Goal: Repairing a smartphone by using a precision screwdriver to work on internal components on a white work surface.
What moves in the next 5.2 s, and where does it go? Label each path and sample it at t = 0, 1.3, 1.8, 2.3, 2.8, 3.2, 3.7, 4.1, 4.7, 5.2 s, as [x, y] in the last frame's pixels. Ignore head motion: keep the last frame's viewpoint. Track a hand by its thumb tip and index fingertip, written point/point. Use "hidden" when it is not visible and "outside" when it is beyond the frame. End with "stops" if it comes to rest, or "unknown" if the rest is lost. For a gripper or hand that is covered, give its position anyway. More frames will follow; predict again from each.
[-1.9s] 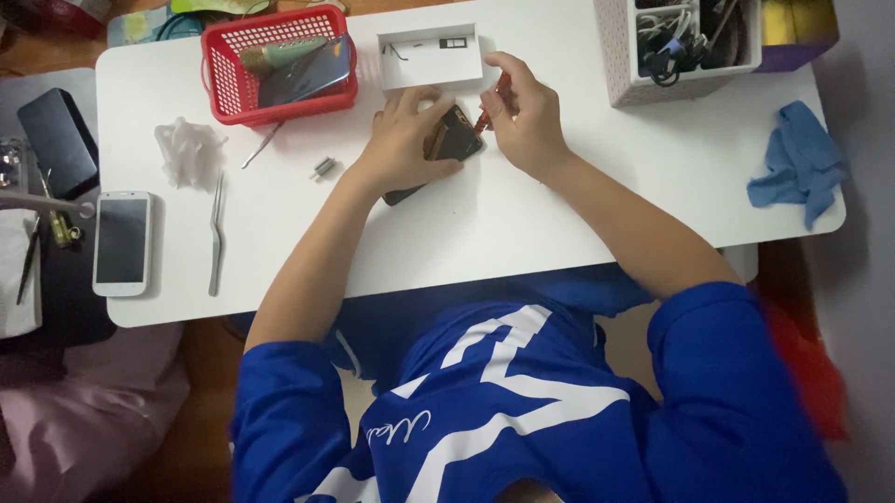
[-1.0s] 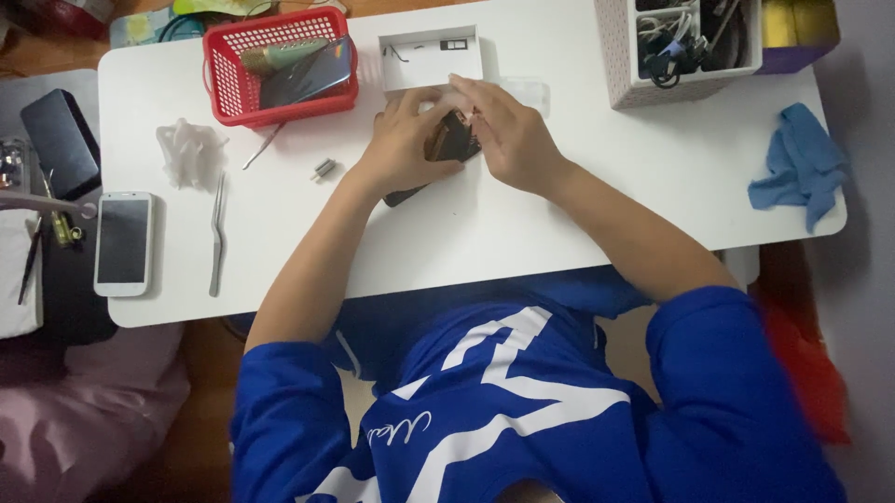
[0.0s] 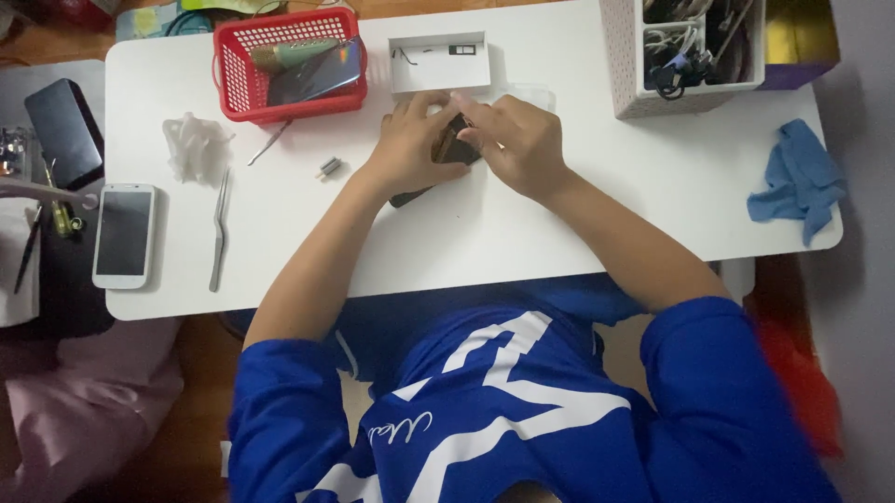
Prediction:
red precision screwdriver: hidden [470, 117] [470, 117] [547, 72] [522, 86] [523, 88] [524, 85] [525, 86] [531, 80] [510, 102]
left hand: [465, 169]/[468, 103] [468, 169]/[470, 105] [467, 169]/[469, 96] [467, 170]/[463, 107] [469, 170]/[462, 105] [468, 170]/[463, 106] [467, 170]/[463, 106] [468, 170]/[463, 106] [470, 170]/[463, 106] [482, 176]/[462, 119]
right hand: [464, 128]/[462, 101] [480, 126]/[465, 90] [482, 124]/[464, 98] [561, 47]/[568, 23] [528, 71]/[528, 58] [528, 67]/[525, 56] [529, 68]/[528, 54] [531, 68]/[530, 52] [542, 60]/[536, 48] [515, 87]/[514, 65]

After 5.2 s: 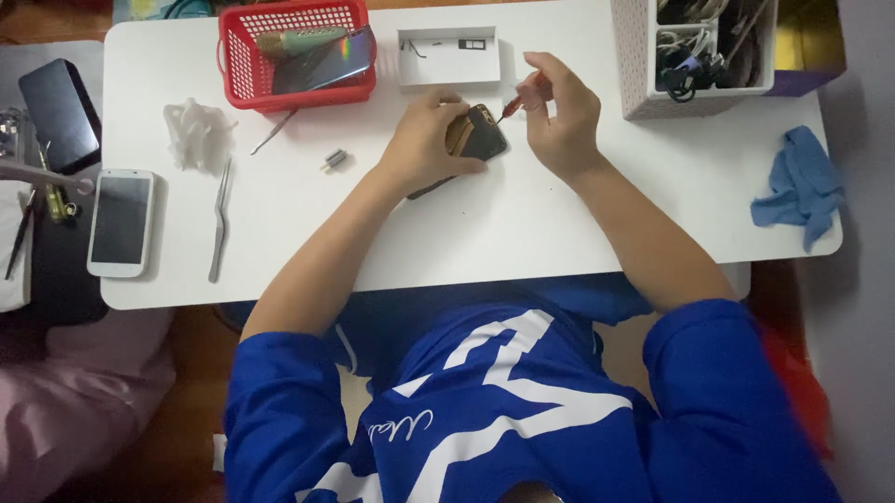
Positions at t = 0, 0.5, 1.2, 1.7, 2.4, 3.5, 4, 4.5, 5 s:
right hand: [526, 83]/[526, 61] [520, 86]/[518, 69] [515, 90]/[514, 71] [519, 85]/[520, 62] [511, 89]/[511, 69] [496, 102]/[501, 75] [501, 101]/[499, 67] [510, 95]/[507, 48] [506, 101]/[493, 67]

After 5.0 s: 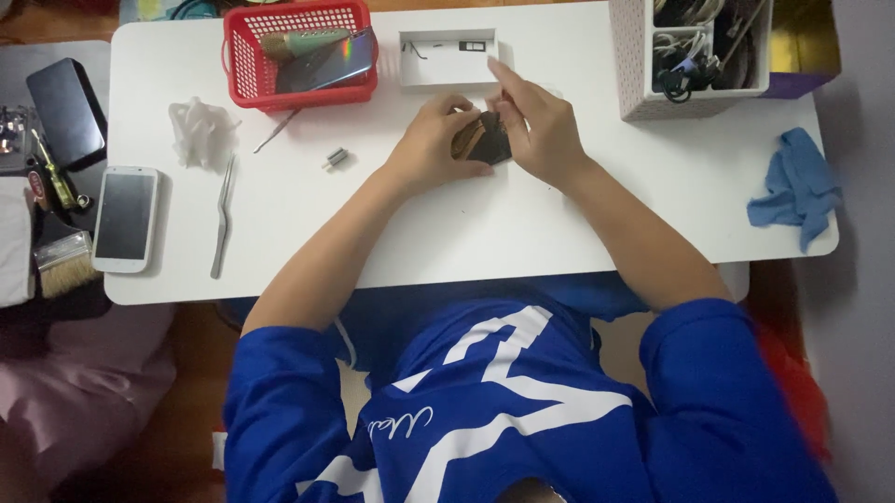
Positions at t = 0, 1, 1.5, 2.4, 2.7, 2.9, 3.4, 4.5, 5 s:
red precision screwdriver: [503, 96] [549, 75] [535, 84] stops
right hand: [506, 101]/[492, 66] [551, 51]/[559, 32] [535, 67]/[537, 49] [546, 59]/[552, 41] stops

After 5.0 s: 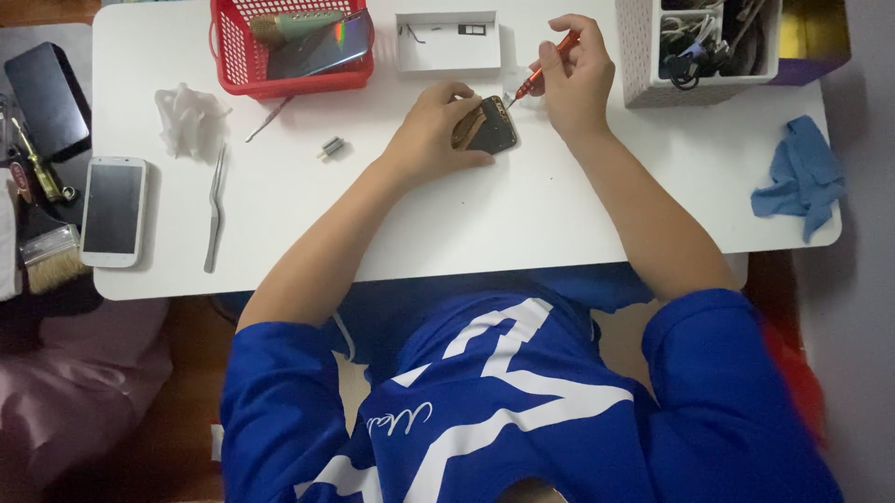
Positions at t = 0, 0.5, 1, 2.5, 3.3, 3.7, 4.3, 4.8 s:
red precision screwdriver: [541, 70] [539, 71] [529, 79] [518, 83] [511, 89] [513, 88] [541, 66] [533, 70]
right hand: [548, 46]/[551, 29] [545, 48]/[549, 31] [530, 55]/[535, 33] [523, 69]/[523, 19] [517, 69]/[504, 35] [526, 66]/[511, 27] [549, 48]/[552, 22] [541, 49]/[537, 31]

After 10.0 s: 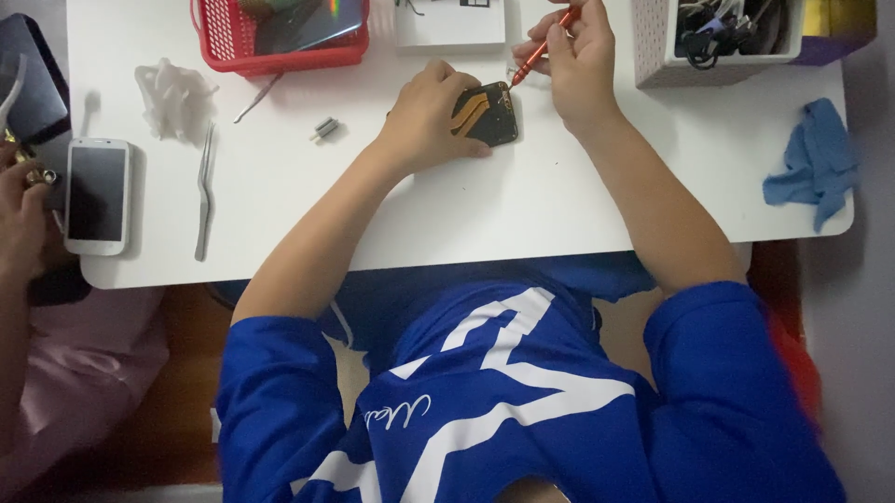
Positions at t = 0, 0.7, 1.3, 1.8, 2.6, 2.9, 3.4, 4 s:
red precision screwdriver: [540, 50] [536, 53] [531, 58] [509, 80] stops
right hand: [559, 26]/[551, 17] [553, 30]/[545, 22] [545, 32]/[535, 11] [513, 57]/[504, 40] [507, 61]/[513, 28] [514, 63]/[501, 33] [505, 62]/[498, 41] [516, 63]/[504, 18]

